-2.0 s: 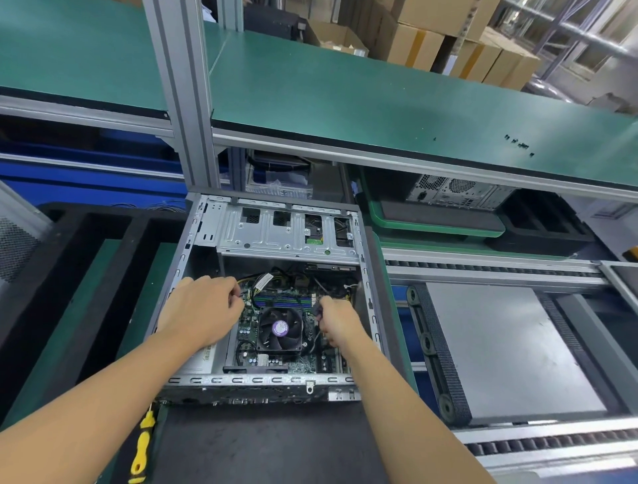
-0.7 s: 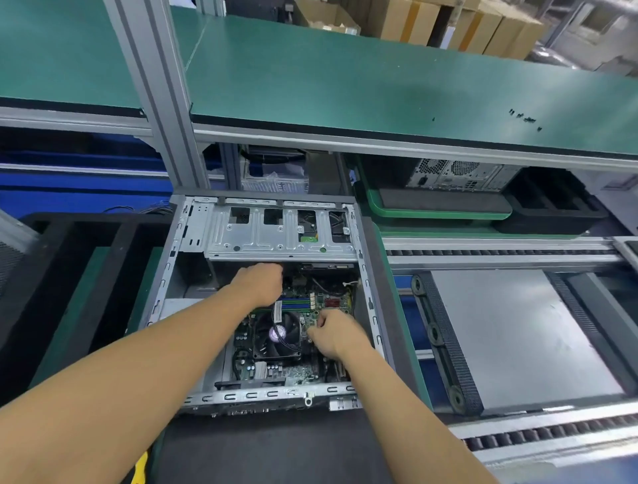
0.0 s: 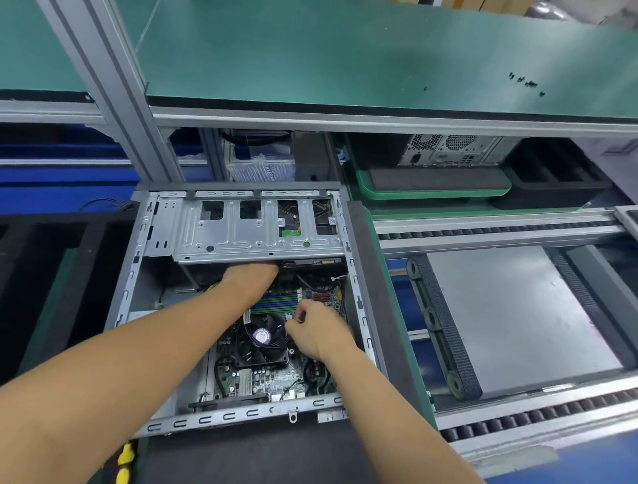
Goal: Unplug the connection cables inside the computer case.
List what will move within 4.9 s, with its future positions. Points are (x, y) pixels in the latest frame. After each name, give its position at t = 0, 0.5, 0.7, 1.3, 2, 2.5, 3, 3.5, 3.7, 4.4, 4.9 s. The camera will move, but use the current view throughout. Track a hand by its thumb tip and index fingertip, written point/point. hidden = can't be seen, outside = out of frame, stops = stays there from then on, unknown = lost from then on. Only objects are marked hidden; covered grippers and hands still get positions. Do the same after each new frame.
black cable bundle with white tags: (249, 321) (250, 322) (250, 320) (243, 322) (271, 318) (301, 300) (91, 294) outside outside (4, 381) (4, 381)
left hand: (254, 279)/(265, 281) (259, 282)/(268, 277) (265, 279)/(268, 270) (261, 279)/(262, 283) (321, 257)/(315, 255) (320, 295)/(332, 300) (124, 307)/(142, 280) outside outside outside/(10, 306) (220, 303)/(232, 307)
right hand: (291, 320)/(297, 323) (290, 320)/(296, 323) (290, 320)/(297, 323) (290, 317)/(297, 320) (275, 280)/(277, 267) (306, 269)/(306, 272) (103, 275)/(143, 217) outside outside outside (262, 320)/(252, 324)

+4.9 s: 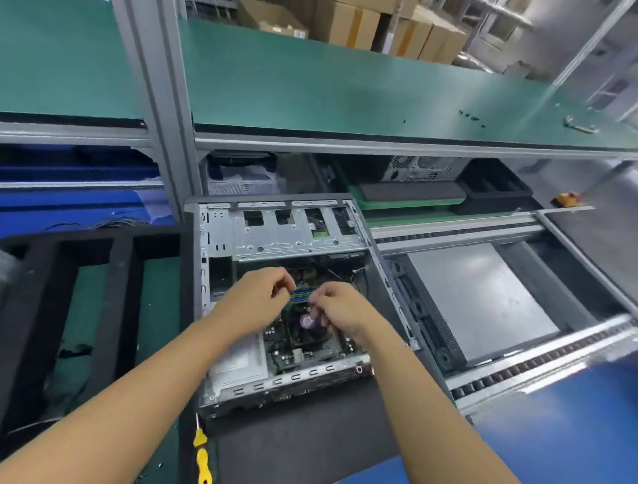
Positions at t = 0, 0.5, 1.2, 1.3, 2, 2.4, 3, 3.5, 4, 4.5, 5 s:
yellow and black power cable: (263, 283) (263, 283) (263, 283) (263, 283) (266, 289) (268, 293) (274, 284) stops
left hand: (286, 288)/(297, 290) (300, 310)/(289, 304) (279, 283)/(283, 283) (289, 279)/(284, 276) (275, 275)/(270, 264) (291, 277)/(270, 273) (261, 279)/(258, 286) (257, 288)/(252, 285) (247, 287)/(255, 273) (252, 283)/(251, 267) (252, 275)/(247, 276)
right hand: (317, 300)/(310, 304) (330, 296)/(325, 289) (343, 257)/(330, 269) (343, 258)/(330, 268) (324, 296)/(319, 290) (345, 281)/(330, 280) (323, 300)/(313, 295) (320, 299)/(310, 300) (314, 297)/(306, 301) (315, 297)/(306, 301) (310, 310)/(304, 304)

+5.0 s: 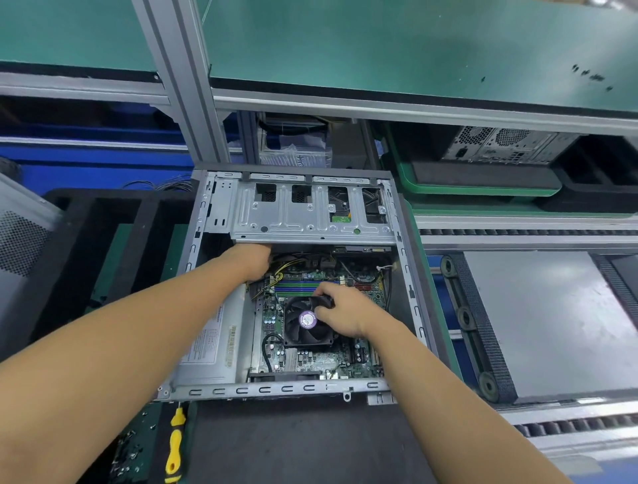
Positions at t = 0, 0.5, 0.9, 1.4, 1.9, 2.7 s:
yellow and black power cable: (280, 269) (277, 290) (273, 296) (271, 300) (265, 300) (275, 296)
left hand: (262, 256)/(259, 255) (266, 285)/(255, 285) (269, 292)/(264, 290) (268, 290)/(268, 301) (234, 306)/(244, 305) (252, 309)/(255, 307)
right hand: (317, 306)/(313, 297) (314, 332)/(310, 325) (315, 338)/(309, 326) (305, 313)/(300, 305) (279, 285)/(286, 294) (329, 297)/(329, 281)

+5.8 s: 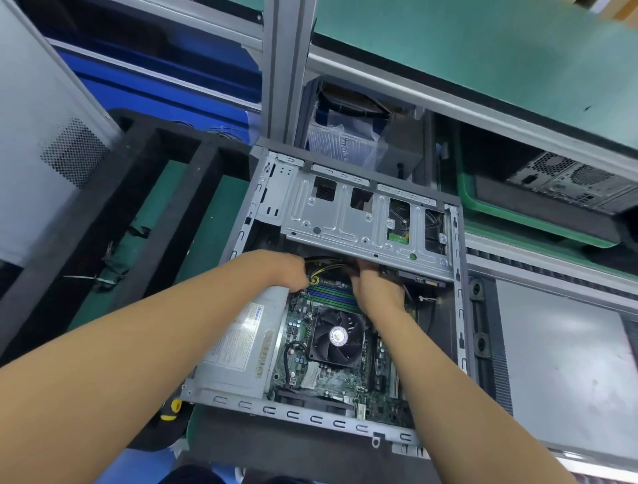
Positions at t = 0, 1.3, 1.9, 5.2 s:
yellow and black power cable: (320, 271) (326, 283) (327, 283) (303, 264)
left hand: (300, 279)/(296, 276) (314, 288)/(312, 293) (314, 288)/(310, 292) (353, 280)/(352, 274)
right hand: (352, 271)/(354, 276) (365, 270)/(373, 286) (366, 275)/(370, 287) (377, 291)/(373, 295)

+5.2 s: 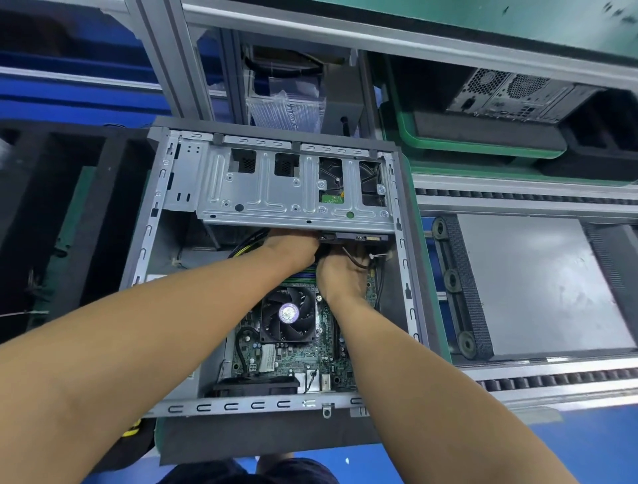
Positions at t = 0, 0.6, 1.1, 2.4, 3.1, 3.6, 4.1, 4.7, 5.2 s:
yellow and black power cable: (245, 245) (245, 245) (244, 244) (242, 245) (244, 243) (235, 247) (230, 239) (255, 273) (239, 278)
left hand: (301, 248)/(300, 242) (303, 246)/(302, 241) (306, 244)/(305, 241) (307, 246)/(305, 243) (333, 241)/(339, 225) (309, 245)/(321, 232) (295, 250)/(297, 256) (267, 264)/(270, 255) (231, 265)/(225, 270)
right hand: (328, 253)/(328, 258) (331, 251)/(329, 259) (333, 259)/(336, 269) (329, 257)/(330, 264) (328, 257)/(329, 264) (330, 258)/(329, 268) (331, 256)/(330, 263) (324, 269)/(318, 254) (340, 288)/(321, 279)

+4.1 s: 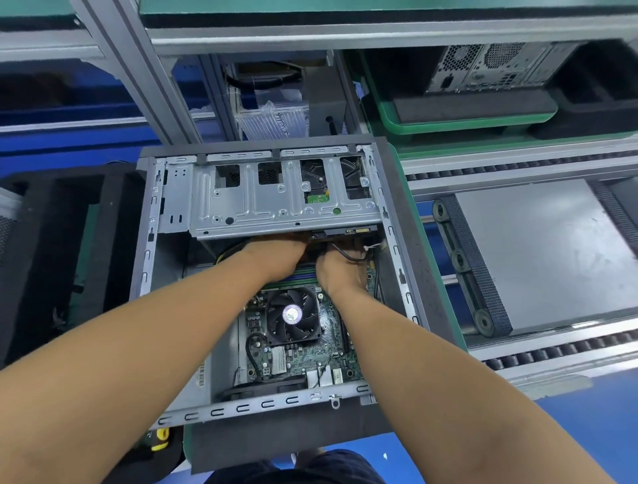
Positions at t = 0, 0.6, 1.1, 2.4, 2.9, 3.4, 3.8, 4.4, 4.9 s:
yellow and black power cable: (229, 251) (255, 281) (240, 288) (253, 249) (256, 259) (252, 259) (249, 259) stops
left hand: (292, 253)/(295, 258) (264, 270)/(267, 261) (230, 276)/(225, 282) (250, 252)/(243, 261) (255, 248)/(251, 257) (260, 256)/(265, 259) (266, 275)/(274, 281) (306, 357)/(329, 289) (308, 346)/(329, 291)
right hand: (329, 254)/(328, 260) (322, 267)/(316, 254) (340, 283)/(321, 277) (249, 291)/(263, 286) (272, 272)/(271, 274) (247, 314)/(255, 320) (265, 295)/(271, 307) (342, 338)/(354, 356) (329, 353)/(345, 355)

